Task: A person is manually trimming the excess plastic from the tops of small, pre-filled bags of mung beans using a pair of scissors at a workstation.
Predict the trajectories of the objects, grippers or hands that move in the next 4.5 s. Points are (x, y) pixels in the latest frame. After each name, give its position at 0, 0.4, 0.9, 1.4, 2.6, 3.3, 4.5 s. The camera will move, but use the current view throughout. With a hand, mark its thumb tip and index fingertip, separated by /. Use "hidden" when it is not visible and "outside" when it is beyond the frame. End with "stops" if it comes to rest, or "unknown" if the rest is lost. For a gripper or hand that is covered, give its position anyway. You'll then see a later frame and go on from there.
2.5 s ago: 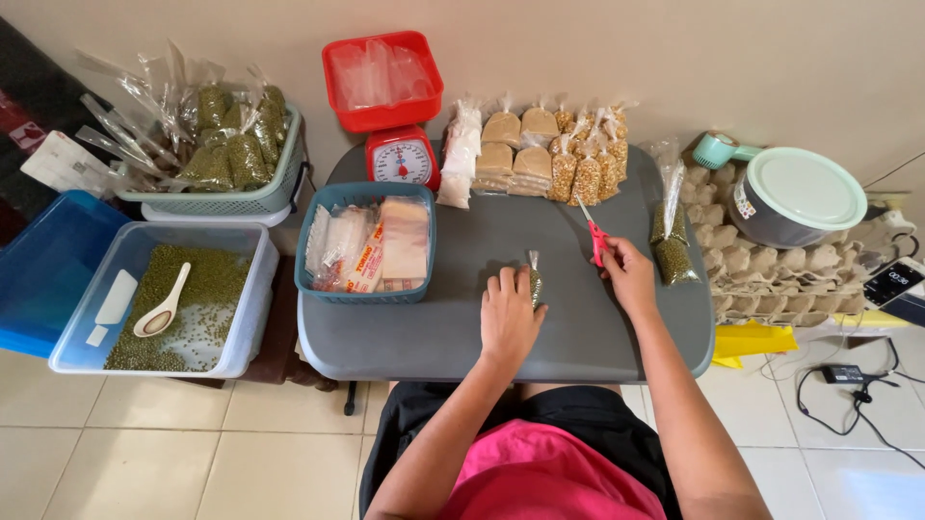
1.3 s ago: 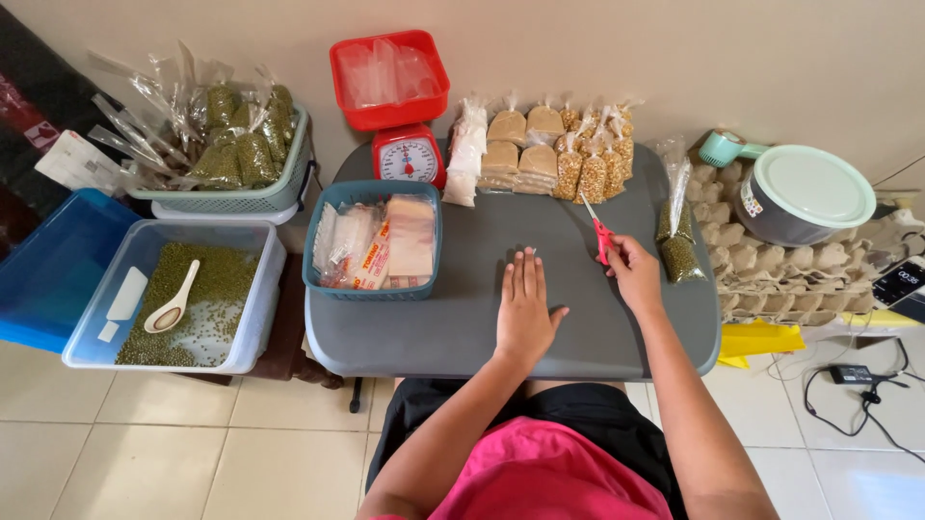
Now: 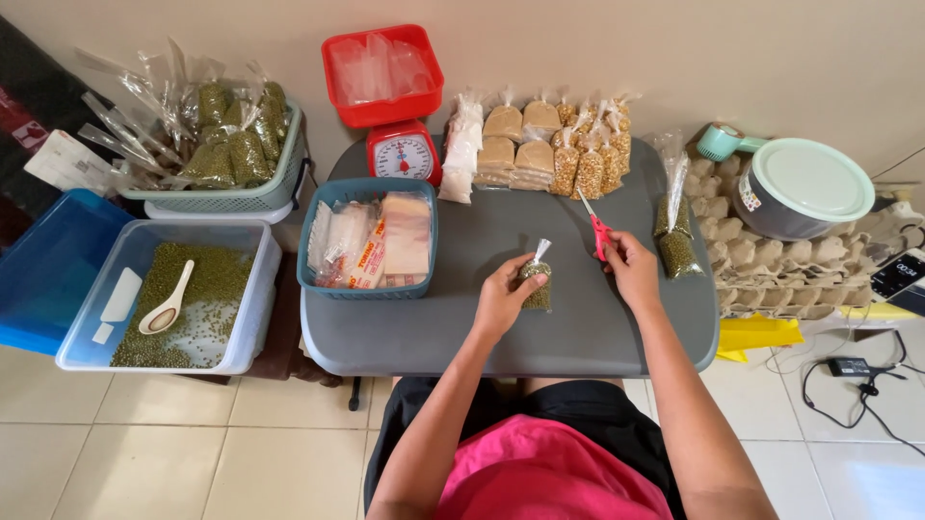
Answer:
small bag of mung beans: (536, 285) (534, 279) (516, 280) (529, 280) (518, 281) (351, 151) (227, 85)
left hand: (547, 279)/(536, 256) (530, 263)/(530, 252) (494, 242)/(549, 246) (533, 248)/(528, 254) (497, 243)/(527, 261) (334, 118)/(347, 130) (241, 96)/(227, 91)

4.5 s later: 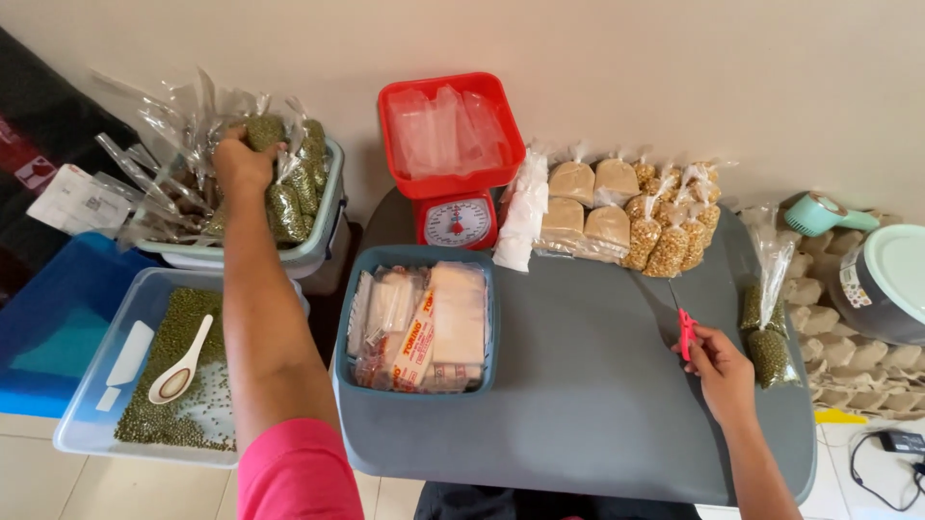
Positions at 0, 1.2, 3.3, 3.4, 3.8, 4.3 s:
pink-handled scissors: (684, 321) (687, 332) (705, 405) (695, 405) (684, 400) (685, 395)
small bag of mung beans: (264, 134) (261, 158) stops
small bag of mung beans: (767, 354) (767, 354) (637, 395) (638, 393) (638, 400) (608, 394)
left hand: (279, 144)/(262, 137) (463, 280)/(456, 246) unknown
right hand: (694, 344)/(685, 330) (677, 353)/(690, 333) (684, 406)/(681, 391) (676, 409)/(675, 397) (664, 404)/(666, 393) (660, 400)/(664, 389)

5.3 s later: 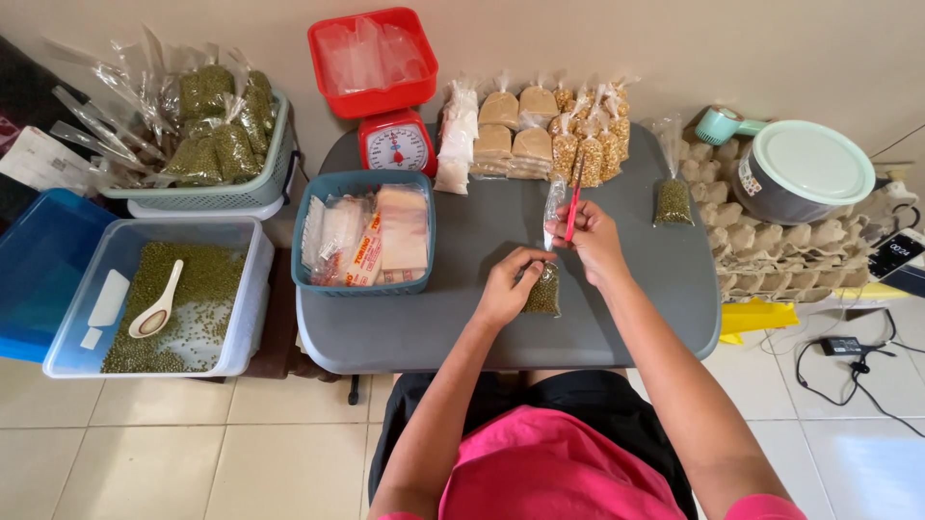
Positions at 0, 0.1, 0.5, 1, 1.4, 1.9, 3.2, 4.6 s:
pink-handled scissors: (574, 204) (575, 201) (573, 196) (567, 163) (566, 153) (578, 163) (610, 230) (612, 231)
small bag of mung beans: (543, 287) (543, 288) (543, 286) (544, 291) (543, 288) (546, 283) (541, 266) (516, 260)
left hand: (540, 262)/(554, 256) (536, 258)/(555, 257) (532, 254)/(552, 257) (540, 261)/(556, 262) (537, 258)/(553, 259) (541, 265)/(540, 235) (570, 288)/(540, 236) (561, 274)/(526, 235)
right hand: (545, 224)/(560, 211) (548, 219)/(562, 207) (546, 215)/(562, 204) (541, 185)/(559, 173) (543, 172)/(560, 158) (556, 179)/(580, 165) (599, 235)/(613, 233) (599, 238)/(612, 233)

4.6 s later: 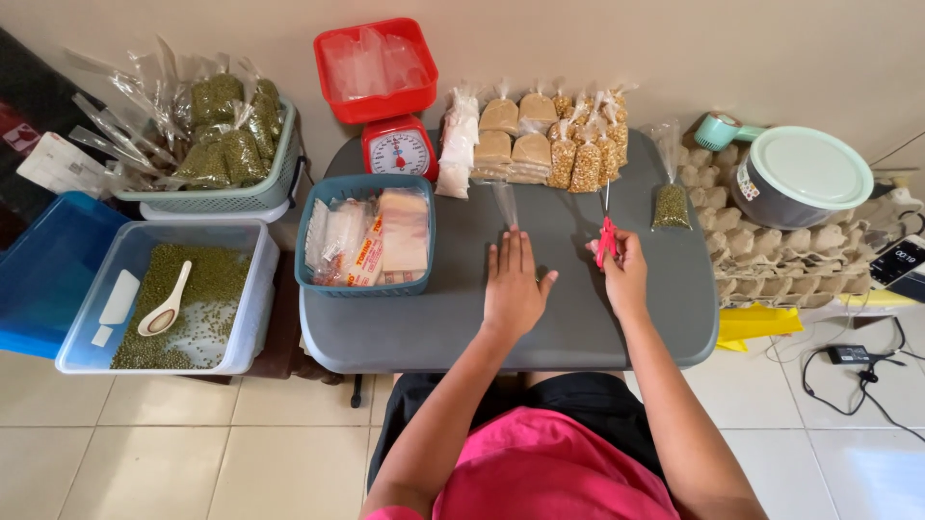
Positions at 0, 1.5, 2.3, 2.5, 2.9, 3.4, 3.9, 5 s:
pink-handled scissors: (607, 231) (603, 232) (597, 234) (590, 235) (586, 240) (575, 232) (568, 228) (581, 215)
small bag of mung beans: (513, 260) (518, 265) (527, 268) stops
clear plastic offcut: hidden hidden hidden hidden hidden (530, 194) (533, 195) (506, 188)
left hand: (557, 274)/(523, 235) (578, 306)/(543, 252) (530, 238)/(538, 231) (527, 242)/(536, 229) (519, 245)/(534, 220) (521, 242)/(538, 216) (525, 242)/(540, 218) (506, 221)/(513, 207)
right hand: (594, 238)/(607, 233) (589, 239)/(604, 234) (584, 244)/(597, 238) (578, 248)/(591, 240) (600, 257)/(596, 248) (591, 243)/(586, 241) (585, 235)/(579, 234) (593, 227)/(588, 220)

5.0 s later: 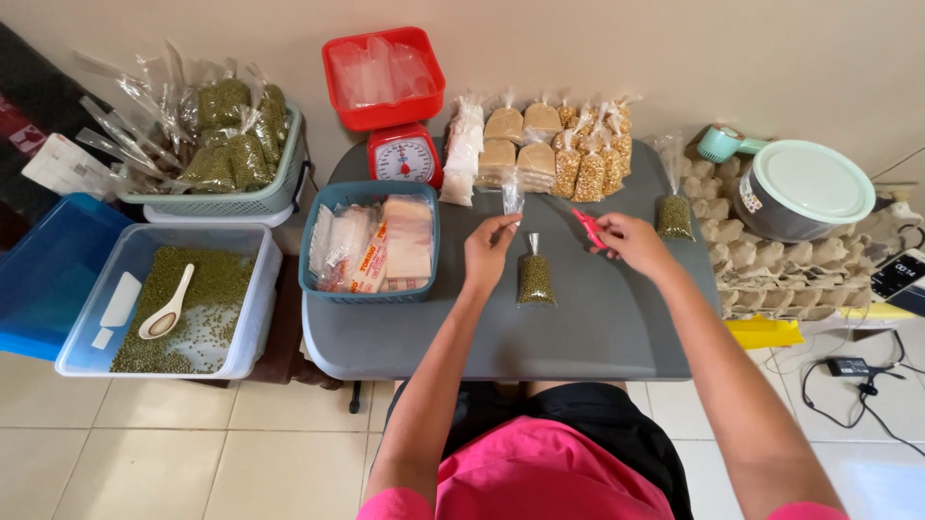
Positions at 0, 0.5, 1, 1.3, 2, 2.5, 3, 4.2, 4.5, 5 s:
small bag of mung beans: (535, 279) (535, 279) (535, 279) (535, 279) (535, 279) (532, 271) (541, 292) (515, 271) (523, 270) (523, 261)
clear plastic offcut: (512, 196) (439, 60) (390, 53) (396, 49) hidden hidden hidden hidden hidden hidden
left hand: (511, 228)/(519, 215) (444, 109)/(444, 84) (413, 74)/(389, 50) (410, 70)/(401, 61) (434, 62)/(413, 33) (558, 295)/(549, 253) (568, 319)/(548, 264) (548, 287)/(523, 248) (568, 288)/(537, 247) (530, 252)/(497, 225)

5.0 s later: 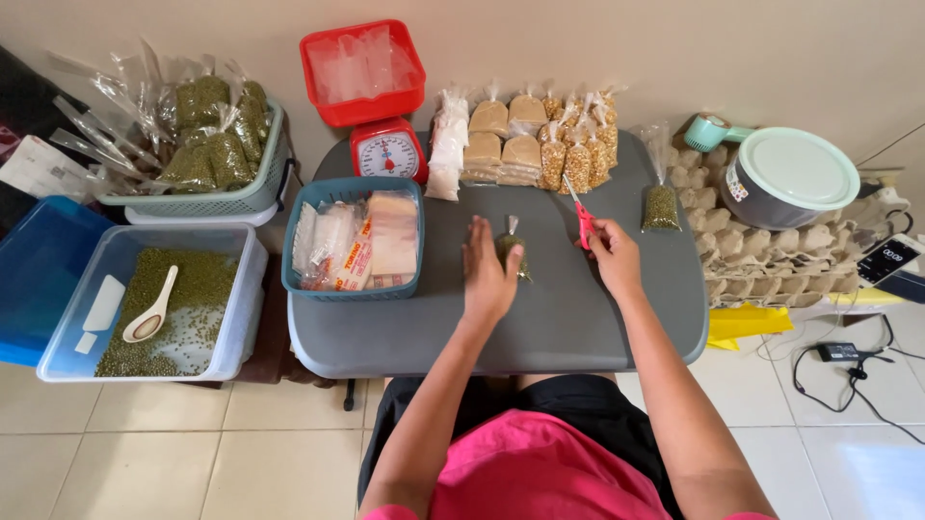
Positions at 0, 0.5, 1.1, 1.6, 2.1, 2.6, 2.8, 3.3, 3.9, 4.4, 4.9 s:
left hand: (518, 247)/(484, 220) (538, 267)/(512, 235) (526, 239)/(514, 228) (546, 272)/(520, 234) (558, 286)/(527, 235) (532, 269)/(510, 241) (520, 255)/(498, 241) (527, 270)/(518, 228) (569, 279)/(527, 238) (529, 247)/(496, 224) (535, 260)/(509, 237)

